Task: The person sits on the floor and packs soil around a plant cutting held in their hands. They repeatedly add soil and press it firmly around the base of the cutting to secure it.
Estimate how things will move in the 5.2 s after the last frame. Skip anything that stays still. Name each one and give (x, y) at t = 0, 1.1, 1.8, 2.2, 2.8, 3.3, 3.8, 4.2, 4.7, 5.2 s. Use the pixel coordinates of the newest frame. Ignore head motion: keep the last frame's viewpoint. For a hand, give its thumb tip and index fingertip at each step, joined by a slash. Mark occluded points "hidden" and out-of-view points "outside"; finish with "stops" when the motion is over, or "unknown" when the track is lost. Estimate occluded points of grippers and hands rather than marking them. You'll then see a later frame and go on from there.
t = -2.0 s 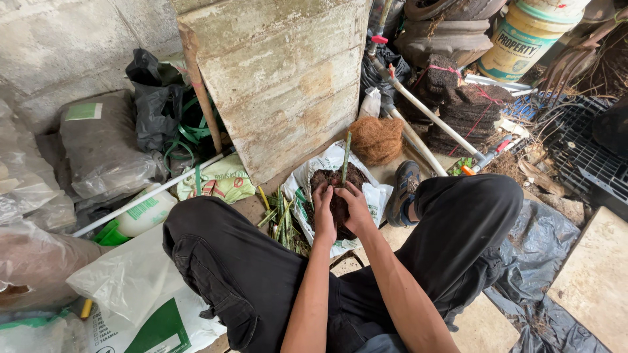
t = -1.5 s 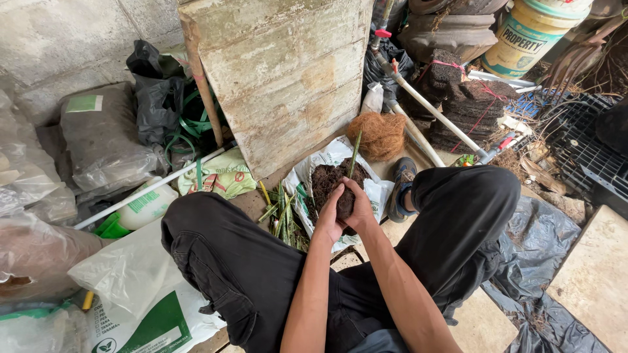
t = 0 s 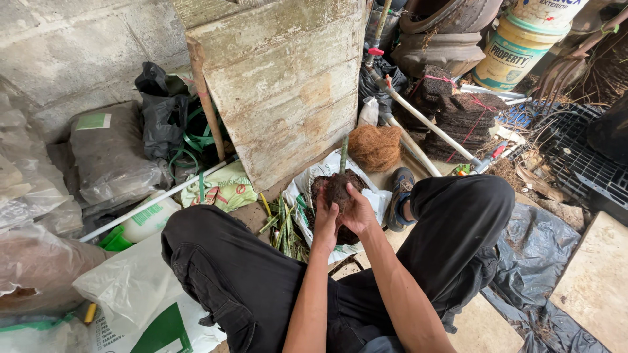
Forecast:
green plant cutting with soil ball: (339, 190) (341, 192) (345, 201) (347, 200) (313, 202) (314, 214) stops
left hand: (335, 205)/(325, 186) (339, 212)/(332, 185) (354, 218)/(341, 188) (339, 212)/(327, 186) (321, 195)/(312, 202) (309, 203)/(311, 205) (311, 205)/(310, 208) (306, 208)/(307, 210) (308, 206)/(309, 210) (307, 204)/(311, 205)
right hand: (350, 182)/(336, 179) (354, 186)/(337, 183) (347, 184)/(337, 186) (346, 183)/(340, 183) (337, 185)/(328, 195) (339, 236)/(339, 229) (325, 235)/(322, 226) (322, 231)/(325, 219) (324, 235)/(324, 232) (333, 225)/(333, 223)

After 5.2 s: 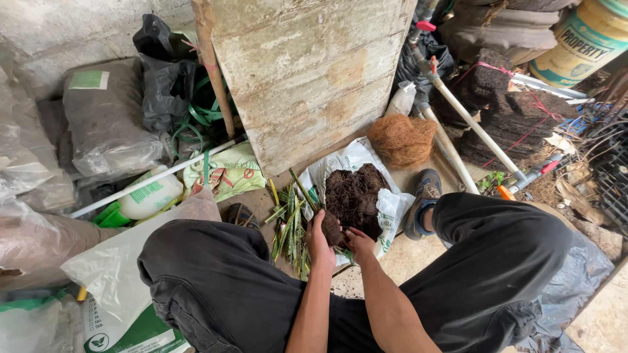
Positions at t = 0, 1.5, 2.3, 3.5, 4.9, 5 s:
green plant cutting with soil ball: (328, 225) (335, 227) (335, 226) (339, 214) (334, 213) (331, 209)
left hand: (321, 212)/(325, 212) (327, 214)/(331, 211) (329, 215)/(331, 208) (333, 210)/(326, 204) (335, 206)/(329, 202) (338, 208)/(330, 203)
right hand: (346, 227)/(345, 224) (372, 196)/(369, 187) (367, 200)/(359, 186) (374, 207)/(355, 197) (349, 212)/(357, 182) (326, 224)/(343, 185)

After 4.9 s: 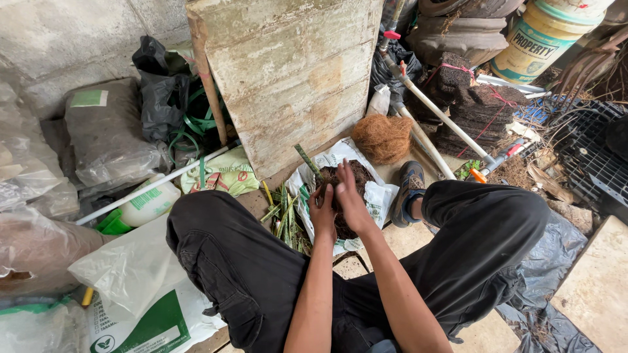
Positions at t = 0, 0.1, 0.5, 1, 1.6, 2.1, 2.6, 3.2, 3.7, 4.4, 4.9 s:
green plant cutting with soil ball: (328, 192) (324, 188) (330, 193) (342, 194) (347, 196) (349, 192) (350, 191) (351, 193) (351, 185) stops
left hand: (328, 187)/(322, 187) (330, 189)/(323, 189) (323, 186)/(322, 187) (333, 185)/(333, 181) (338, 186)/(333, 177) (364, 201)/(344, 176) (358, 199)/(345, 177) (368, 205)/(347, 175) (355, 197)/(321, 174) (369, 207)/(342, 175) (368, 207)/(336, 174)
right hand: (340, 185)/(345, 163) (321, 196)/(334, 165) (390, 167)/(358, 155) (356, 172)/(349, 173) (348, 179)/(343, 182) (360, 175)/(349, 180) (356, 174)/(346, 178) (356, 173)/(348, 178) (362, 174)/(347, 169) (357, 173)/(349, 173) (367, 172)/(349, 172)

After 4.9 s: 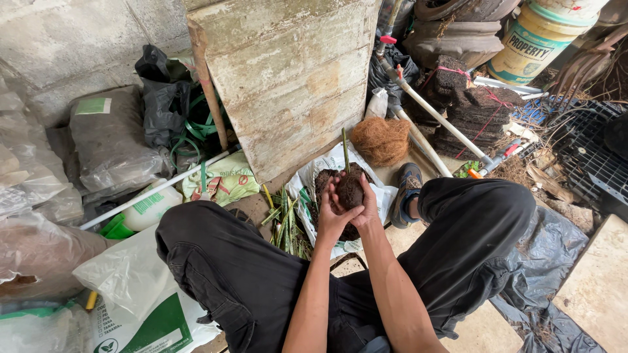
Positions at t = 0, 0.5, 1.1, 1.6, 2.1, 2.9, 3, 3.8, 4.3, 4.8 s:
green plant cutting with soil ball: (349, 189) (348, 190) (348, 191) (349, 191) (346, 195) (339, 205) (340, 204) (344, 192) (342, 191) (348, 194)
left hand: (363, 210)/(332, 178) (360, 208)/(338, 180) (360, 208)/(335, 179) (357, 207)/(337, 177) (348, 204)/(335, 178) (333, 192)/(332, 186) (334, 193)/(331, 185) (351, 204)/(340, 184) (336, 197)/(333, 181) (359, 206)/(340, 182)
right hand: (362, 176)/(344, 176) (353, 179)/(345, 177) (353, 179)/(345, 176) (351, 183)/(343, 179) (351, 182)/(338, 181) (340, 186)/(333, 190) (340, 186)/(333, 190) (354, 181)/(341, 184) (352, 183)/(338, 179) (351, 184)/(342, 183)

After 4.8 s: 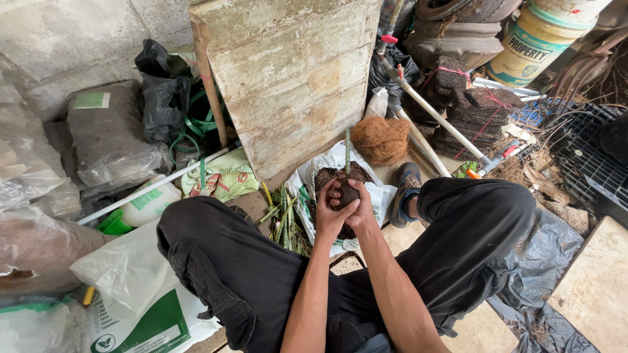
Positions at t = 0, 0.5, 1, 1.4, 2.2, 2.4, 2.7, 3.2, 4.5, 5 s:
green plant cutting with soil ball: (347, 191) (347, 189) (345, 190) (348, 192) (347, 194) (345, 193) (345, 190) (343, 191) (316, 204) (299, 211)
left hand: (359, 203)/(340, 179) (344, 198)/(336, 179) (357, 204)/(331, 177) (361, 202)/(338, 180) (364, 210)/(338, 179) (360, 207)/(338, 182) (348, 206)/(327, 176) (357, 206)/(336, 182) (320, 194)/(315, 198) (299, 198)/(289, 209)
right hand: (351, 181)/(342, 180) (358, 176)/(341, 172) (355, 176)/(340, 178) (351, 179)/(341, 178) (350, 180)/(340, 180) (349, 177)/(339, 178) (357, 173)/(337, 170) (350, 179)/(338, 176) (350, 174)/(334, 180) (341, 223)/(342, 227)

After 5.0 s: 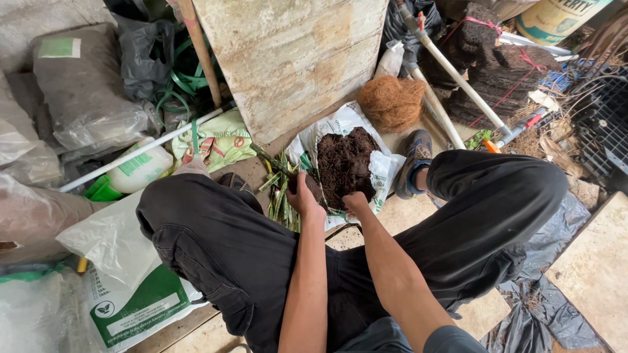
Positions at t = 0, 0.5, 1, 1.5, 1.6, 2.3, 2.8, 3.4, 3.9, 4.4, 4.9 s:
green plant cutting with soil ball: (300, 184) (309, 187) (311, 183) (313, 183) (314, 183) (312, 183) (314, 187) (317, 189) (318, 189) (323, 180) (324, 176)
left hand: (301, 172)/(289, 182) (311, 174)/(301, 181) (318, 174)/(305, 180) (322, 174)/(308, 179) (322, 175)/(310, 180) (319, 173)/(309, 178) (316, 173)/(295, 187) (319, 176)/(299, 188) (320, 176)/(299, 187) (324, 171)/(307, 180) (307, 172)/(317, 167)
right hand: (342, 195)/(343, 200) (347, 201)/(362, 196) (336, 206)/(349, 195) (330, 205)/(339, 194) (328, 206)/(333, 195) (340, 180)/(334, 179) (339, 166)/(334, 159) (344, 160)/(340, 155) (348, 158)/(344, 149) (344, 158)/(339, 146) (358, 153)/(341, 151)

